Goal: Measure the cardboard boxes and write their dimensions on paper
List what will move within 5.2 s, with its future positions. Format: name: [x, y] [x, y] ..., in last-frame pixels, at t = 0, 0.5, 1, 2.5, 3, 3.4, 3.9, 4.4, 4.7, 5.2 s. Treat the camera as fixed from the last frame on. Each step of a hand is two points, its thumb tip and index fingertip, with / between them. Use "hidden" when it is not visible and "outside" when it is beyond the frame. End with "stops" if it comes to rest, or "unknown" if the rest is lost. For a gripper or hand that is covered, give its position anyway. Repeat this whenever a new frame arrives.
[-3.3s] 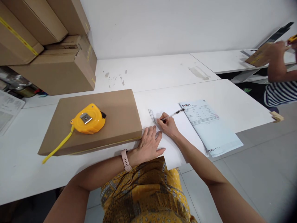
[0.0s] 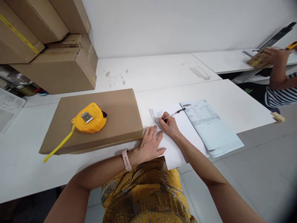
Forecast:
yellow tape measure: [90, 120] [90, 120] [90, 120] hidden [29, 123] [26, 128] [30, 128] [14, 174] [108, 187] [115, 187]
black and clear pen: [172, 115] [177, 116] [154, 132] stops
left hand: [165, 149]/[161, 133] [165, 149]/[161, 132] [156, 153]/[156, 143] unknown
right hand: [159, 119]/[163, 122] [160, 117]/[163, 120] [166, 116]/[159, 109] [133, 100]/[142, 110] [126, 101]/[134, 106] [126, 101]/[135, 107] [127, 102]/[136, 109] [125, 80]/[133, 90] [95, 86]/[105, 90] [98, 93]/[105, 95]

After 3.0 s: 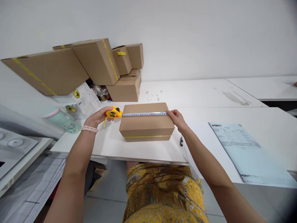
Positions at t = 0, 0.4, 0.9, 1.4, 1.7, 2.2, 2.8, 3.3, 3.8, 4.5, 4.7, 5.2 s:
yellow tape measure: [114, 113] [113, 116] [113, 116] [117, 132] [154, 154] [158, 156] [135, 162] [115, 146] [153, 164] [162, 171] [162, 169] [159, 167]
cardboard box with yellow tape: [147, 122] [147, 122] [147, 122] [147, 122] [147, 122] [147, 122] [147, 122] [150, 124] [152, 120] stops
left hand: [114, 109]/[117, 113] [113, 112]/[117, 115] [113, 111]/[118, 114] [119, 138]/[129, 125] [154, 151]/[159, 147] [159, 148]/[163, 147] [139, 162]/[137, 145] [118, 147]/[119, 136] [159, 169]/[155, 152] [169, 174]/[167, 160] [169, 172]/[166, 159] [164, 172]/[163, 158]
right hand: [166, 110]/[170, 115] [166, 110]/[170, 116] [166, 111]/[171, 117] [170, 98]/[173, 104] [150, 99]/[154, 102] [149, 103]/[152, 105] [174, 92]/[169, 98] [173, 116]/[172, 111] [170, 103]/[169, 105] [169, 103]/[158, 99] stops

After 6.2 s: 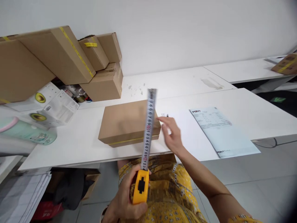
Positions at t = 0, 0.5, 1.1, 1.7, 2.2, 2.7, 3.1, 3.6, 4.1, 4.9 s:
yellow tape measure: [141, 186] [158, 182] [120, 121] [114, 117] stops
black and clear pen: [168, 116] [168, 116] [167, 127] [181, 115] [182, 120] stops
left hand: [146, 206]/[146, 170] [160, 196]/[155, 159] [129, 125]/[121, 110] [177, 153]/[178, 143] [178, 146]/[175, 132] stops
right hand: [164, 125]/[157, 118] [195, 143]/[186, 145] [172, 120]/[168, 120] [173, 117]/[173, 118] [168, 120]/[170, 121] [168, 121]/[171, 124] stops

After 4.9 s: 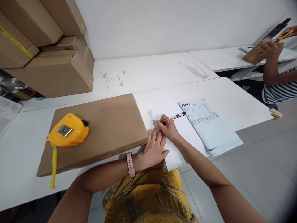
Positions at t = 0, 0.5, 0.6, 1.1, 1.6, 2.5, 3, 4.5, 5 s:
yellow tape measure: [69, 131] [69, 131] [69, 131] [69, 131] [69, 131] [69, 131] [69, 131] [74, 126] [121, 217]
black and clear pen: [171, 118] [171, 118] [171, 118] [171, 118] [171, 118] [172, 117] [172, 117] [161, 127] [161, 127]
left hand: [168, 150]/[164, 135] [168, 150]/[164, 135] [168, 150]/[164, 135] [168, 151]/[164, 134] [169, 151]/[164, 134] [169, 150]/[164, 135] [169, 150]/[164, 135] [90, 131]/[75, 116] outside/[137, 198]
right hand: [157, 122]/[161, 125] [157, 122]/[161, 125] [157, 122]/[161, 125] [157, 121]/[161, 124] [158, 122]/[162, 124] [158, 121]/[162, 124] [159, 121]/[162, 124] [183, 128]/[179, 118] [150, 209]/[137, 198]

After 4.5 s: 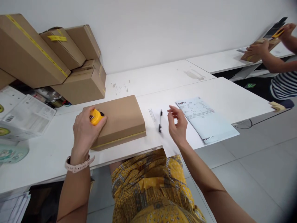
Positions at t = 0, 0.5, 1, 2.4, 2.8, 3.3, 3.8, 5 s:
yellow tape measure: [96, 117] [126, 172] [53, 136] [69, 123] [70, 124] [70, 122] [70, 121] [72, 177]
left hand: [106, 119]/[98, 110] [126, 178]/[135, 152] [59, 136]/[67, 127] [65, 119]/[80, 116] [64, 120]/[79, 117] [65, 119]/[79, 117] [64, 119]/[78, 116] [59, 177]/[82, 154]
right hand: [170, 115]/[168, 109] [143, 158]/[137, 160] [148, 101]/[153, 110] [133, 118]/[141, 127] [134, 119]/[142, 126] [133, 119]/[141, 127] [133, 119]/[138, 128] [124, 94]/[132, 102]

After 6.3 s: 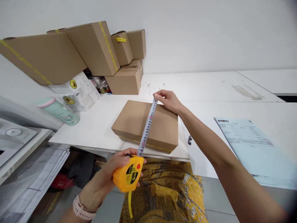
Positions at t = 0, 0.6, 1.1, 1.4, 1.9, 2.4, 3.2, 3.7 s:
yellow tape measure: [129, 173] [111, 148] [116, 152] [151, 166] [152, 162] [152, 162] [151, 162] [149, 167]
cardboard box with yellow tape: [147, 126] [150, 124] [148, 116] [149, 111] stops
left hand: [129, 161]/[137, 156] [108, 145]/[112, 135] [117, 147]/[119, 133] [152, 164]/[153, 151] [153, 158]/[155, 147] [153, 157]/[155, 148] [153, 159]/[154, 148] [150, 164]/[152, 151]
right hand: [156, 95]/[157, 99] [172, 147]/[179, 128] [172, 99]/[172, 98] [170, 95]/[164, 93] [167, 97]/[157, 87] [164, 94]/[155, 90] [163, 96]/[155, 90] [163, 97]/[157, 88]

